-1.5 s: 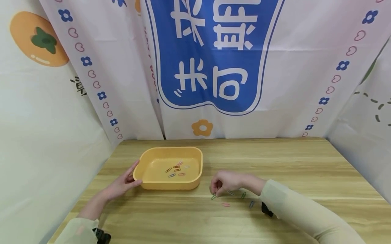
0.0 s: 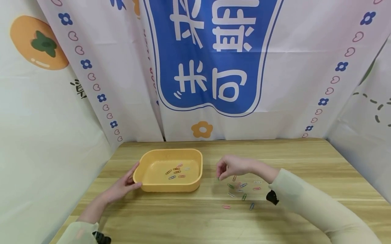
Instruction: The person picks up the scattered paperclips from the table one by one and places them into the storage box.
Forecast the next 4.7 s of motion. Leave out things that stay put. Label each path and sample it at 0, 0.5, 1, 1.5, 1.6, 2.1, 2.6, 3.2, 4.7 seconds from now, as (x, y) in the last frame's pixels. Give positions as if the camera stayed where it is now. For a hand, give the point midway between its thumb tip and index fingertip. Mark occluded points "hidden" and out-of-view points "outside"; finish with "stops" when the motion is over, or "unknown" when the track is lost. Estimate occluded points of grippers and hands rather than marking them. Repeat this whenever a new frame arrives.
green paperclip: (219, 179) (210, 165) (192, 157) (178, 160) (178, 162) (179, 164) (182, 166) stops
right hand: (214, 179) (205, 164) (188, 156) (176, 159) (175, 160) (176, 161) (188, 154) (215, 166) (229, 177)

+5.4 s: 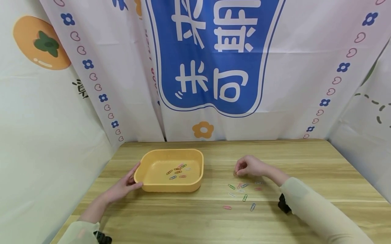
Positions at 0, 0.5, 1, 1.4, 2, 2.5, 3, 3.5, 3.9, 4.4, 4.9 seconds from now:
dark red paperclip: (235, 175) (233, 168) (221, 162) (211, 154) (192, 152) (181, 157) (176, 161) (177, 169) stops
right hand: (231, 173) (229, 169) (217, 162) (206, 154) (188, 152) (177, 156) (173, 160) (173, 160) (184, 157) (209, 159) (237, 172)

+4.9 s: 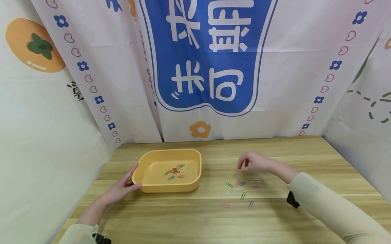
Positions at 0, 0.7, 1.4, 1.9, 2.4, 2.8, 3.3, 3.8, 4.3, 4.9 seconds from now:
white paperclip: (256, 180) (256, 180) (254, 179) (255, 179) (255, 180) (254, 180) (248, 173) (239, 163) (217, 153) (192, 152)
right hand: (234, 170) (251, 179) (251, 180) (252, 180) (250, 180) (249, 179) (245, 173) (236, 163) (213, 153) (188, 152)

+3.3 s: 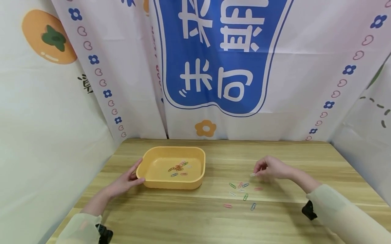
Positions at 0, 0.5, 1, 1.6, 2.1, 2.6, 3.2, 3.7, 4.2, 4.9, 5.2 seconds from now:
white paperclip: (253, 175) (244, 164) (222, 153) (197, 151) (185, 156) (179, 162) (180, 164) hidden hidden hidden hidden
right hand: (250, 175) (241, 164) (219, 153) (193, 151) (181, 155) (175, 161) (175, 159) (191, 151) (217, 164) (229, 186) (229, 186)

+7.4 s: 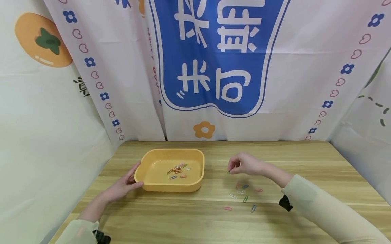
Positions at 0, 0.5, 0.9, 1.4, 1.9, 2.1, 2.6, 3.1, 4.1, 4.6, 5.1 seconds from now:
green paperclip: (229, 173) (220, 163) (208, 156) (187, 154) (180, 156) (177, 160) (177, 165) stops
right hand: (225, 173) (217, 163) (204, 156) (184, 153) (176, 156) (174, 159) (174, 164) (177, 158) (222, 174) (230, 184) (231, 185)

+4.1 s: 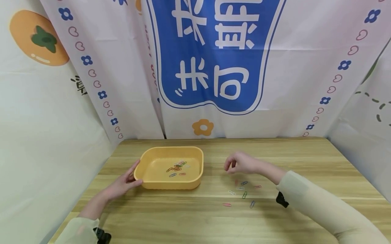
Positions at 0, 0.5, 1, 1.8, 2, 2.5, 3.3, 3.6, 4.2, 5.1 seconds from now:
pink paperclip: (236, 183) (236, 183) (235, 183) (234, 183) (234, 183) (235, 182) (235, 182) (232, 174) (221, 158) (189, 153)
right hand: (221, 172) (229, 181) (230, 182) (231, 182) (231, 181) (230, 182) (230, 181) (227, 173) (216, 158) (185, 152)

